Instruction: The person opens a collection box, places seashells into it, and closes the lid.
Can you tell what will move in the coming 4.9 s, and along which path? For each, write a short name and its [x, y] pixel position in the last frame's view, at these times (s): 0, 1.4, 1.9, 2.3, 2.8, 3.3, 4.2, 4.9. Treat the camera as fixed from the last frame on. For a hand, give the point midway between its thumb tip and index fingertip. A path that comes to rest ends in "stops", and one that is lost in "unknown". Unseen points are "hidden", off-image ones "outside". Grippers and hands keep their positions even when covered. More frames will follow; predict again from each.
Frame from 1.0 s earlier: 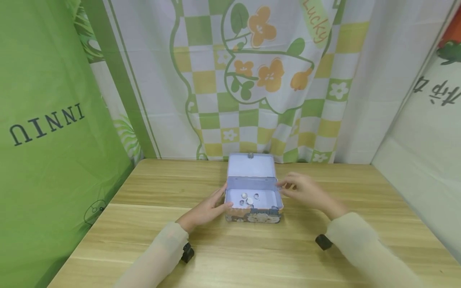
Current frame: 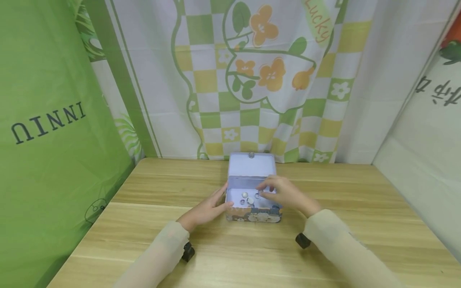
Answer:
small grey seashell: [259, 192] hidden hidden [271, 194] stops
left hand: [233, 190] [233, 190] [233, 189] [231, 182] [229, 173] [233, 169] stops
right hand: [261, 192] [262, 193] [266, 187] [273, 181] [279, 174] [279, 173] stops

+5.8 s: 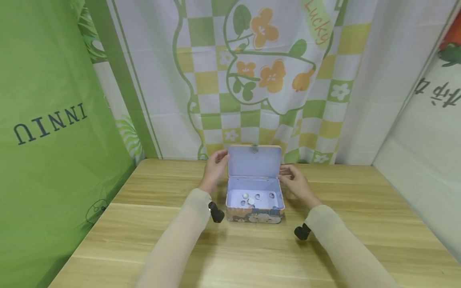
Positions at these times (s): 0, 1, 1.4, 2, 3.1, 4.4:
left hand: [232, 153] [232, 155] [232, 159] [232, 165] [234, 180] [237, 201]
right hand: [281, 172] [283, 172] [284, 175] [271, 179] [258, 195] [259, 220]

